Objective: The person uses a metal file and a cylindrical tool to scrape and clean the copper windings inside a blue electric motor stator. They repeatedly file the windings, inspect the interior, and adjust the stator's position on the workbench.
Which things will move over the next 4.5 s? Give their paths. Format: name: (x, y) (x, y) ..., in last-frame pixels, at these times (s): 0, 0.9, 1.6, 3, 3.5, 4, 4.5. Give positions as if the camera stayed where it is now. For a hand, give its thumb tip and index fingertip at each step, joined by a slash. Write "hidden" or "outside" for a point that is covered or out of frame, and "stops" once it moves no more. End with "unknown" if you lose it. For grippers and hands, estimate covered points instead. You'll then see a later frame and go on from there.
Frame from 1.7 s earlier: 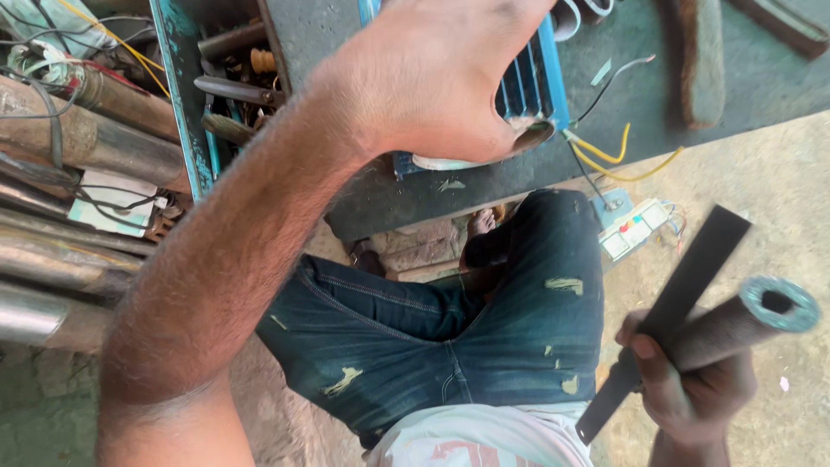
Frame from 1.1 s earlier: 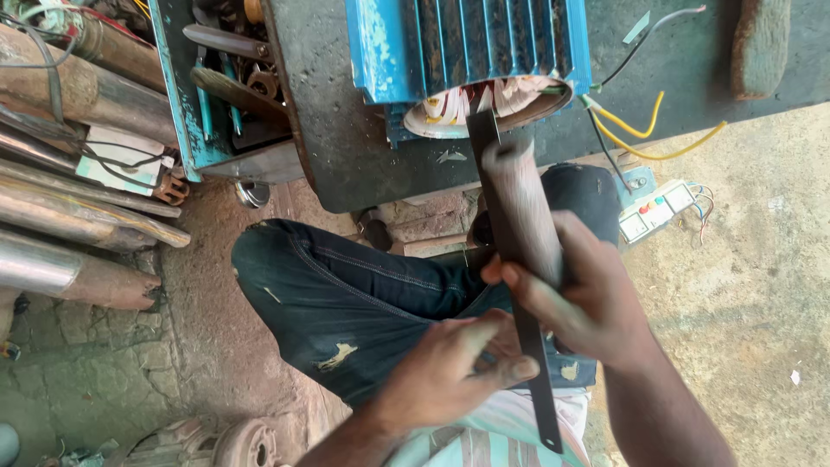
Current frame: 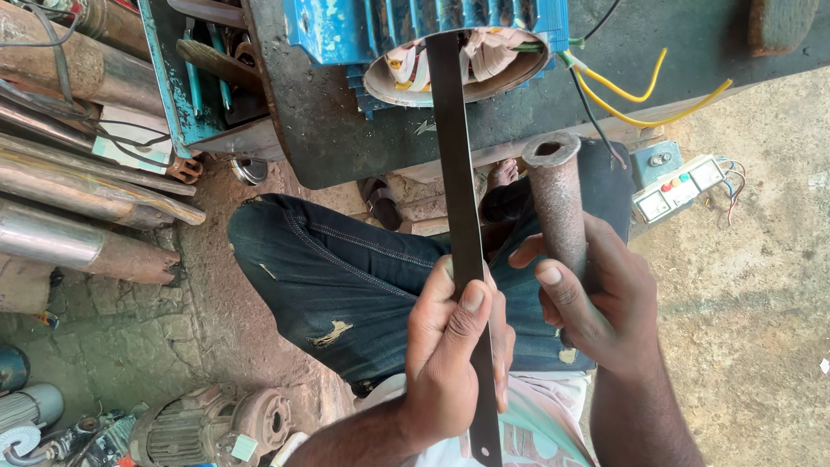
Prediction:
cylindrical metal tool: (562, 227) (571, 222) (604, 193) (563, 203) (512, 193) (542, 190) (579, 194)
left hand: (472, 283)/(496, 296) (455, 285)/(485, 299) (440, 274)/(469, 299) (454, 301)/(485, 310) (452, 312)/(483, 322) (456, 324)/(481, 334) (468, 295)/(492, 309)
right hand: (543, 263)/(544, 219) (569, 260)/(566, 205) (517, 231)/(549, 149) (548, 243)/(570, 172) (504, 238)/(513, 167) (529, 230)/(542, 164) (565, 235)/(585, 167)

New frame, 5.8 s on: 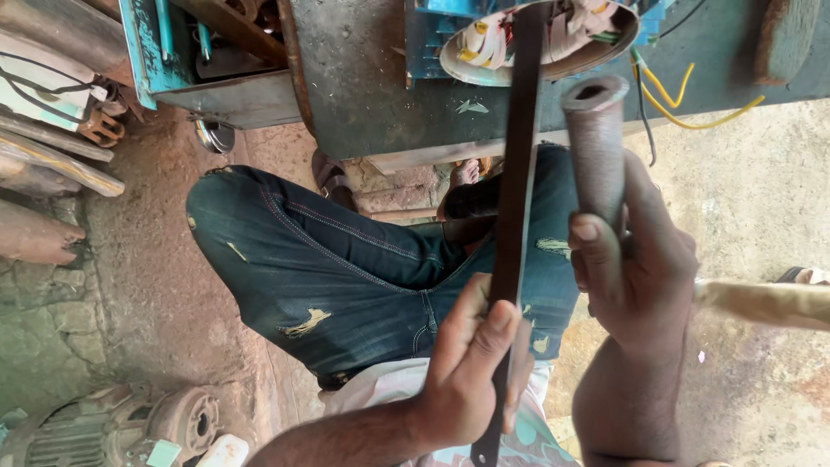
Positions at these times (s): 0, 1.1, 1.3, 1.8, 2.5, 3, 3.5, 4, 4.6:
flat black metal blade: (511, 233) (508, 230) (504, 229) (528, 229) (516, 229) (522, 231) (516, 233) stops
cylindrical metal tool: (598, 179) (633, 176) (594, 160) (630, 174) (638, 184) (783, 162) outside (804, 154) (697, 148)
left hand: (502, 302)/(536, 308) (492, 269)/(527, 282) (491, 276)/(522, 293) (521, 288)/(541, 299) (501, 252)/(538, 266) (507, 263)/(546, 275) (505, 252)/(530, 283) (508, 257)/(534, 284) (509, 249)/(532, 278)
right hand: (580, 215)/(609, 149) (595, 193)/(605, 136) (578, 202)/(613, 138) (608, 210)/(648, 141) (616, 220)/(659, 149) (723, 225)/(763, 180) (780, 222)/(748, 242) (739, 210)/outside (637, 187)/(680, 87)

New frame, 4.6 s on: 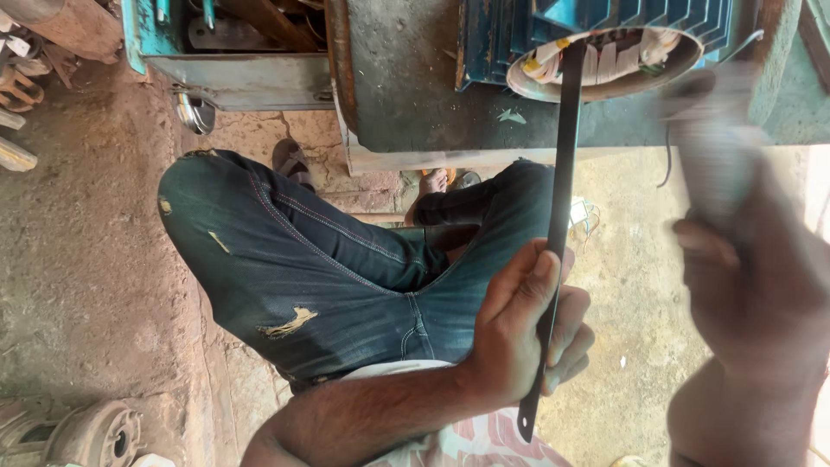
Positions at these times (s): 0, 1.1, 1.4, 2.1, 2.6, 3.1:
cylindrical metal tool: (720, 175) (635, 182) (601, 180) (739, 197) (739, 191) (755, 187)
left hand: (546, 250)/(569, 276) (534, 282)/(565, 294) (538, 284)/(559, 306) (558, 270)/(580, 292) (557, 258)/(580, 285) (557, 254)/(580, 279)
right hand: (663, 203)/(711, 125) (628, 231)/(666, 158) (611, 231)/(629, 171) (707, 229)/(760, 158) (703, 225)/(762, 153) (712, 228)/(769, 147)

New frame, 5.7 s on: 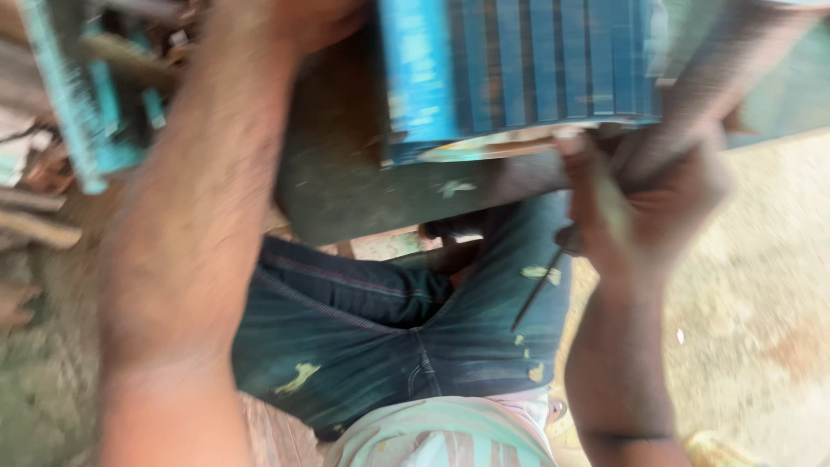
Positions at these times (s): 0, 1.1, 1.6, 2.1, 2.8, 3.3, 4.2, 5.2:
flat black metal blade: (617, 161) (635, 163) (633, 173) (626, 289) (491, 337) (506, 318) (519, 330) (514, 338)
cylindrical metal tool: (700, 91) (726, 94) (728, 98) (725, 267) (569, 282) (604, 291) (638, 289) (602, 238)
blue finned motor stator: (519, 65) (542, 64) (544, 70) (533, 64) stops
right hand: (563, 118)/(612, 112) (579, 122)/(627, 123) (579, 131)/(623, 128) (626, 262)/(638, 241) (571, 316)/(546, 262) (605, 332)/(579, 281) (627, 316)/(616, 272) (602, 274)/(624, 220)

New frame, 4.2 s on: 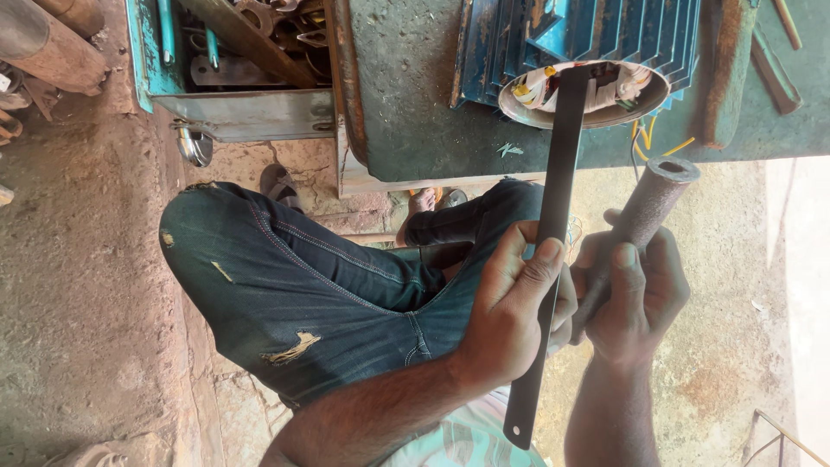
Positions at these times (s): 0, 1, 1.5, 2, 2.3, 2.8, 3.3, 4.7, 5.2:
cylindrical metal tool: (635, 231) (618, 177) (639, 184) (638, 170) (677, 173) (673, 181) (714, 167) (750, 172) (700, 162)
left hand: (552, 245)/(565, 252) (541, 243)/(566, 259) (533, 261)/(560, 274) (529, 272)/(557, 287) (542, 273)/(560, 286) (543, 257)/(566, 265) (553, 235)/(572, 250) (547, 229)/(571, 250) (544, 234)/(564, 256)
right hand: (630, 249)/(615, 223) (616, 208)/(638, 160) (629, 219)/(651, 166) (640, 206)/(661, 157) (659, 200)/(683, 155) (656, 206)/(683, 157) (668, 195)/(687, 159) (703, 207)/(725, 163) (641, 190)/(675, 142)

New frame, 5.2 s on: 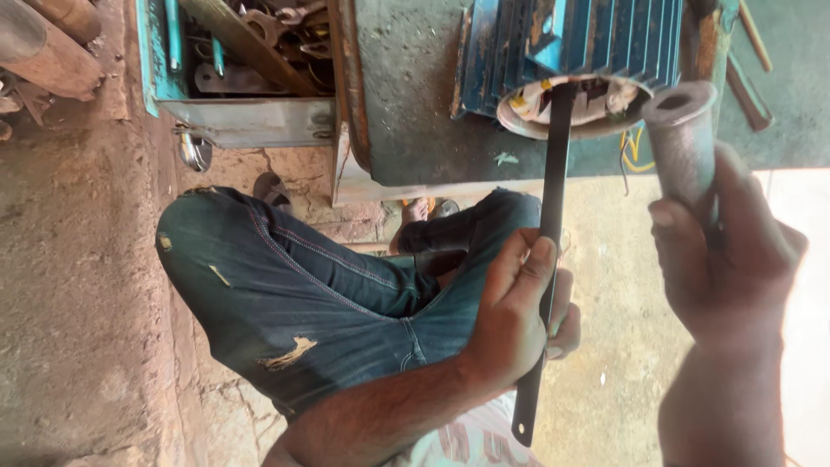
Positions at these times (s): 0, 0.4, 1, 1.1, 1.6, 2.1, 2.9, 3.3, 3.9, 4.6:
flat black metal blade: (547, 259) (551, 258) (551, 254) (557, 259) (562, 254) (551, 254) (552, 285) (594, 290) (584, 268) (571, 267)
cylindrical metal tool: (686, 169) (652, 179) (674, 180) (686, 178) (697, 177) (700, 178) (670, 248) (664, 270) (651, 248) (631, 249)
left hand: (541, 236)/(560, 257) (546, 252)/(566, 268) (547, 242)/(566, 257) (555, 248)/(573, 263) (560, 247)/(578, 261) (542, 233)/(561, 265) (539, 314)/(549, 325) (580, 328)/(570, 324) (577, 329)/(556, 301) (562, 329)/(541, 308)
right hand: (632, 194)/(662, 150) (632, 203)/(654, 160) (654, 203)/(679, 160) (665, 205)/(691, 161) (673, 204)/(703, 156) (681, 207)/(714, 158) (625, 267)/(651, 231) (599, 260)/(604, 271) (588, 240)/(581, 250) (571, 243)/(570, 246)

